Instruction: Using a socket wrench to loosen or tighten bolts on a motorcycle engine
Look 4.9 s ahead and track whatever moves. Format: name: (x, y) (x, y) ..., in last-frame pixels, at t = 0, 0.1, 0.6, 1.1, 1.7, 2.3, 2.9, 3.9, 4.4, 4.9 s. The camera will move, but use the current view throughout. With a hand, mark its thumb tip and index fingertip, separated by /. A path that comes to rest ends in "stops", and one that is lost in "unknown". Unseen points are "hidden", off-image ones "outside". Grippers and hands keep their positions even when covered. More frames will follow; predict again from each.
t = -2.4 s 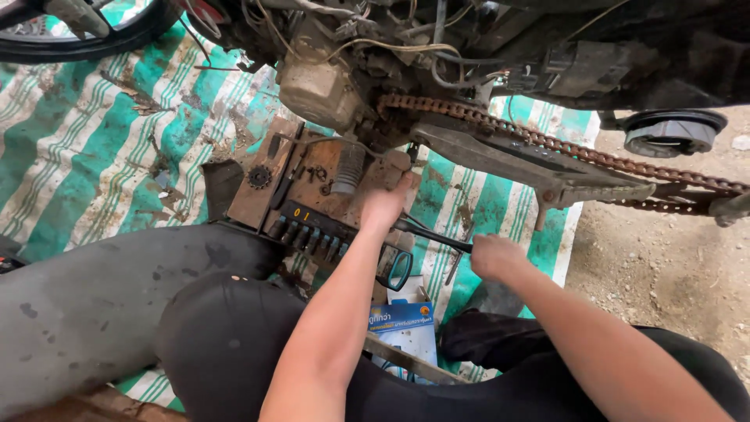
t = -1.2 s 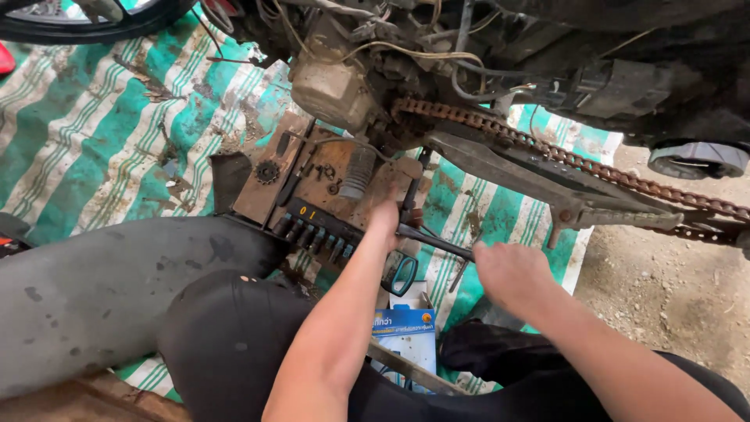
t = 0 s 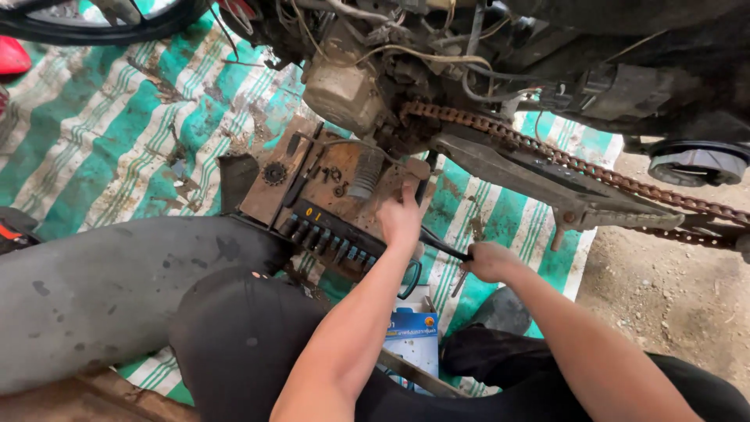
black ratchet wrench handle: (457, 254) (461, 255) (468, 252) (463, 244) (458, 241) (446, 250) (448, 244) (474, 242) (459, 245) (446, 244)
left hand: (409, 183)/(411, 199) (402, 184)/(405, 200) (419, 181)/(419, 203) (415, 181)/(411, 192) (434, 196)/(425, 198) (429, 190)/(428, 199) (428, 183)/(429, 193) (431, 192)/(431, 195) (431, 188)/(427, 193) (433, 192)/(428, 202)
right hand: (462, 266)/(475, 265) (466, 268)/(478, 267) (489, 269)/(497, 267) (470, 253)/(484, 251) (473, 256)/(479, 256) (439, 260)/(453, 256) (439, 256)/(453, 245) (440, 243)/(460, 230) (437, 245)/(457, 229) (439, 250)/(451, 236)

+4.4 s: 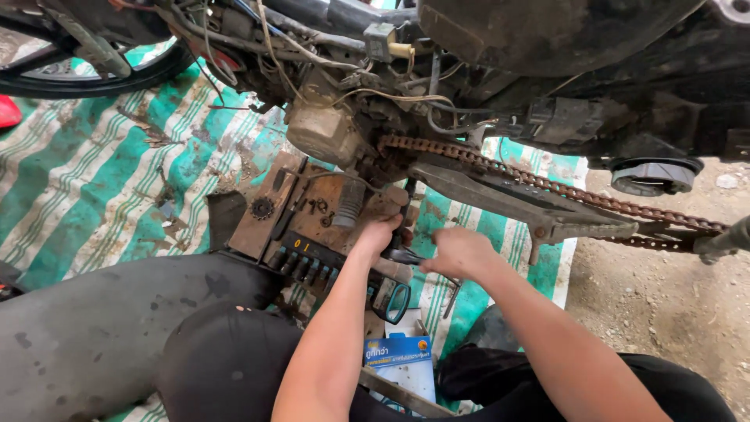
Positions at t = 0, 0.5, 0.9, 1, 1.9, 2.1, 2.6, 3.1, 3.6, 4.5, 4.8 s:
black ratchet wrench handle: (443, 266) (431, 266) (429, 264) (436, 269) (434, 266) (459, 264) (454, 269) (451, 272) (448, 275) (431, 270) (447, 271)
left hand: (412, 212)/(410, 217) (415, 216)/(412, 226) (419, 217)/(406, 226) (409, 212)/(412, 229) (412, 206)/(418, 220) (413, 202)/(418, 218) (422, 205)/(411, 224) (421, 203)/(412, 222) (432, 203)/(410, 219) (435, 198)/(409, 214) (430, 202)/(408, 215)
right hand: (421, 268)/(440, 251) (424, 272)/(435, 258) (423, 280)/(429, 266) (423, 279)/(436, 257) (428, 275)/(429, 261) (429, 266)/(437, 254) (421, 267)/(431, 251) (418, 268)/(431, 255) (415, 269)/(430, 252) (412, 283)/(423, 257) (414, 267)/(430, 250)

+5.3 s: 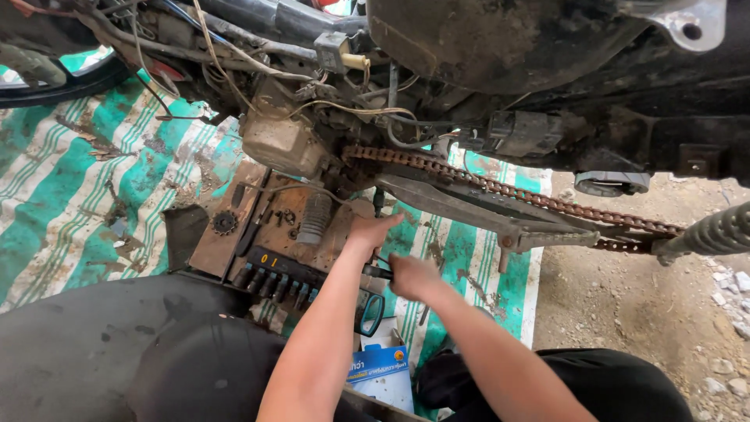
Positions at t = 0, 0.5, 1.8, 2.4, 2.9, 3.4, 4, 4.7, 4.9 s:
black ratchet wrench handle: (410, 281) (413, 285) (436, 274) (428, 280) (428, 277) (401, 292) (394, 300) stops
black extension bar with socket: (374, 227) (373, 227) (377, 225) (376, 225) (377, 226) (369, 247) (342, 263) stops
left hand: (402, 224)/(376, 223) (402, 215)/(377, 222) (405, 223)/(377, 226) (402, 216)/(378, 216) (399, 220)/(381, 223) (393, 235)/(376, 241) (359, 262)/(335, 256) (377, 191)/(384, 203) (379, 188)/(383, 203)
right hand: (390, 286)/(392, 275) (393, 276)/(392, 271) (404, 275)/(401, 262) (394, 281)/(402, 268) (393, 280)/(399, 270) (384, 304)/(394, 298) (362, 308)/(367, 304) (377, 301)/(378, 302) (375, 302)/(375, 302)

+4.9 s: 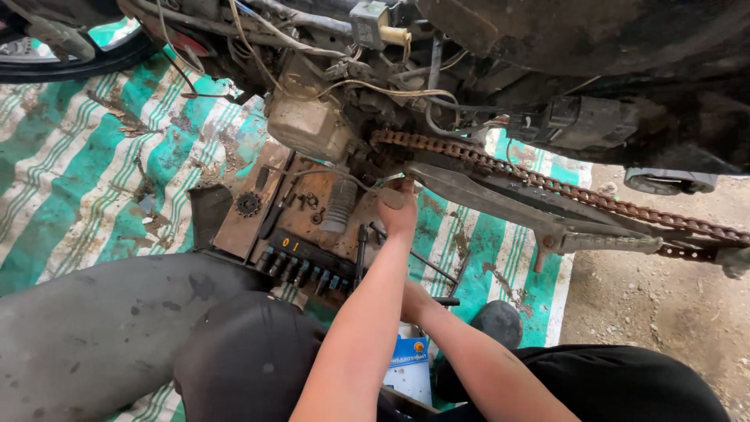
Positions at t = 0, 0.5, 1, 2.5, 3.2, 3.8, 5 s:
left hand: (407, 180)/(410, 197) (399, 181)/(416, 191) (386, 204)/(396, 214) (302, 254)/(285, 253) (349, 271)/(348, 274) (353, 275)/(353, 279) (343, 279)/(346, 280)

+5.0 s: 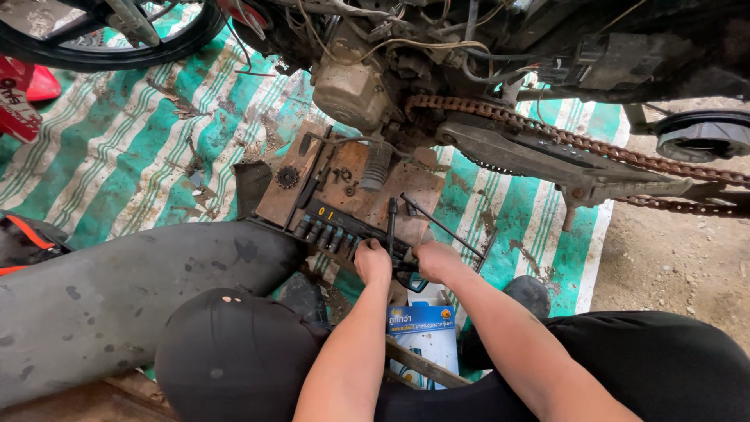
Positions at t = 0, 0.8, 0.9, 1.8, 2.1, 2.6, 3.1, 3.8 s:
black ratchet wrench handle: (436, 271) (436, 270) (435, 270) (435, 268) (452, 272) (447, 260) (402, 244) hidden
black extension bar with socket: (391, 226) (392, 226) (391, 226) (403, 228) (392, 243) (340, 228) (329, 231) (340, 160)
left hand: (372, 241)/(374, 244) (368, 237)/(367, 239) (369, 236)/(370, 239) (399, 226)/(393, 245) (412, 236)/(398, 249) (350, 222)/(352, 234) (346, 227)/(349, 241) (365, 156)/(365, 184)
right hand: (421, 265)/(422, 265) (423, 273)/(416, 253) (422, 273)/(417, 253) (412, 275)/(413, 260) (395, 282)/(410, 267) (396, 268)/(402, 253) (402, 242)/(389, 220) (460, 258)/(461, 235)

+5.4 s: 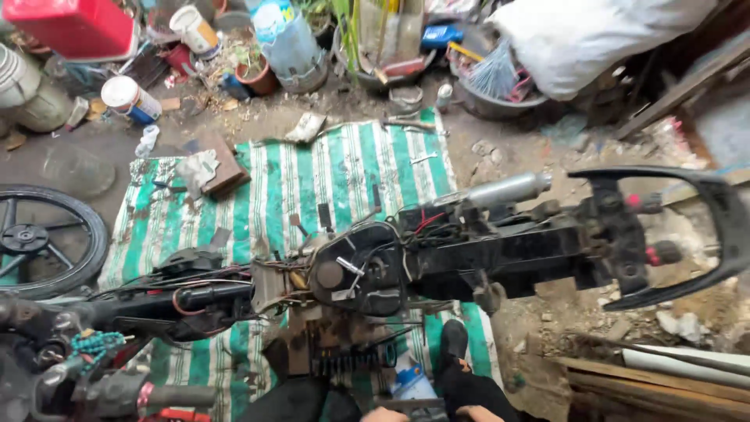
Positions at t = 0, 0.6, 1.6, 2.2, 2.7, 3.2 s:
black extension bar with socket: hidden (613, 171) (642, 141) (671, 125) (667, 154) (610, 154)
right hand: (455, 415)/(451, 404) (633, 367)/(625, 361) outside/(746, 273) (748, 141)/(731, 144) (684, 75)/(685, 73) (583, 41)/(576, 42)

